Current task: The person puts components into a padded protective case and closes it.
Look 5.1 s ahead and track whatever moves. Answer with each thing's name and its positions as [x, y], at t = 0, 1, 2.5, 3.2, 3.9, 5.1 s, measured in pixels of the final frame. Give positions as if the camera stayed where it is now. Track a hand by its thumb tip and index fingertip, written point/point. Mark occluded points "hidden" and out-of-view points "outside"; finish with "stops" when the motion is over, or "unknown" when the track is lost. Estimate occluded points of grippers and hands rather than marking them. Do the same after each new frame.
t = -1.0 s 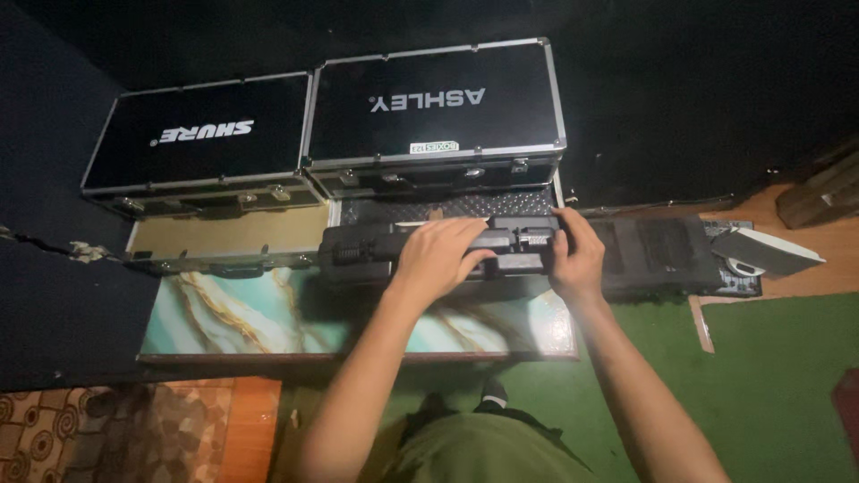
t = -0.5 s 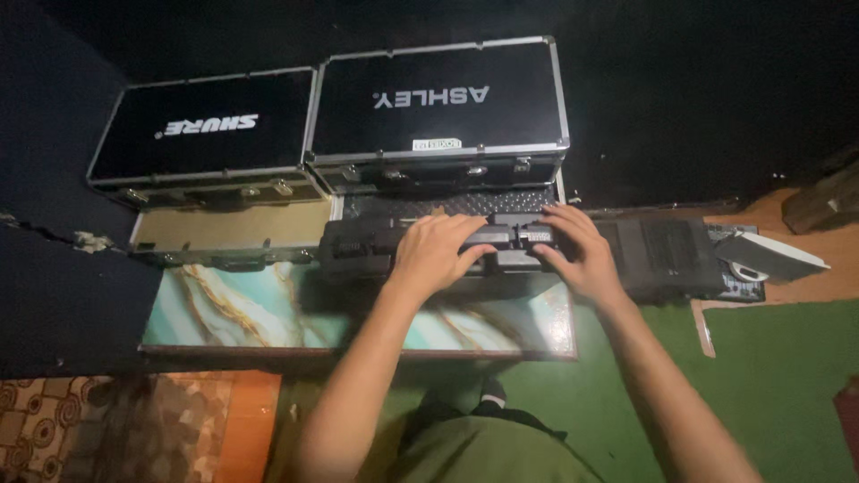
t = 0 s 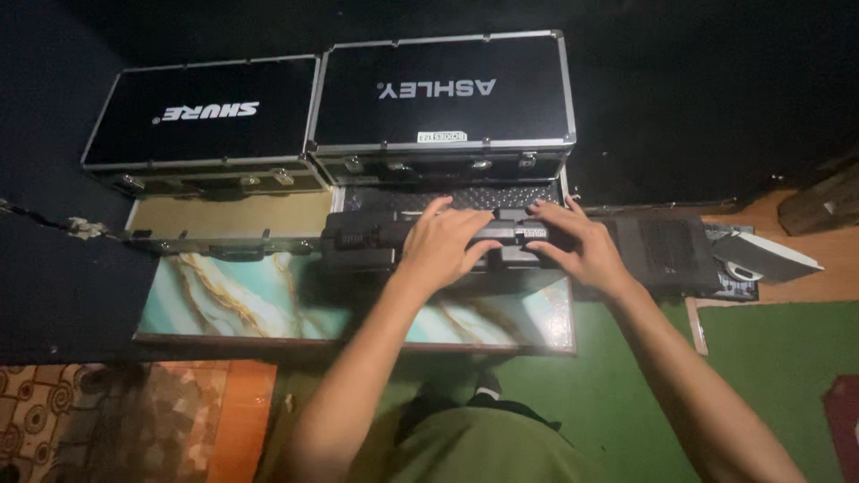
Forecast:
black plastic microphone case with red-lettered label: [443, 241] [442, 235] [428, 225] [439, 234] [462, 268] [461, 293]
left hand: [497, 242]/[489, 213] [408, 252]/[387, 198] [361, 245]/[362, 218] [365, 243]/[363, 219] [345, 242]/[341, 232] [370, 316]/[356, 294]
right hand: [534, 245]/[535, 209] [476, 241]/[490, 207] [385, 241]/[387, 212] [471, 222]/[477, 191] [575, 240]/[587, 219] [551, 317]/[567, 289]

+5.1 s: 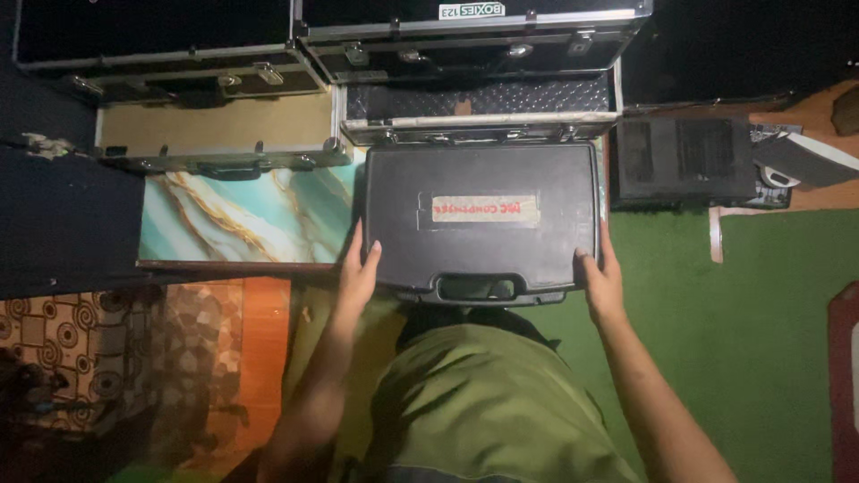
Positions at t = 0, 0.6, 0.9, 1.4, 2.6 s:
black plastic microphone case with red-lettered label: [479, 220] [482, 224] [486, 223] [532, 255] [406, 272]
left hand: [377, 242]/[360, 217] [371, 248]/[361, 219] [366, 255]/[356, 217] [317, 335]/[301, 248] [215, 458]/[197, 418]
right hand: [579, 251]/[600, 219] [587, 259]/[603, 225] [612, 264]/[627, 221] [738, 332]/[755, 252] [623, 254]/[638, 198]

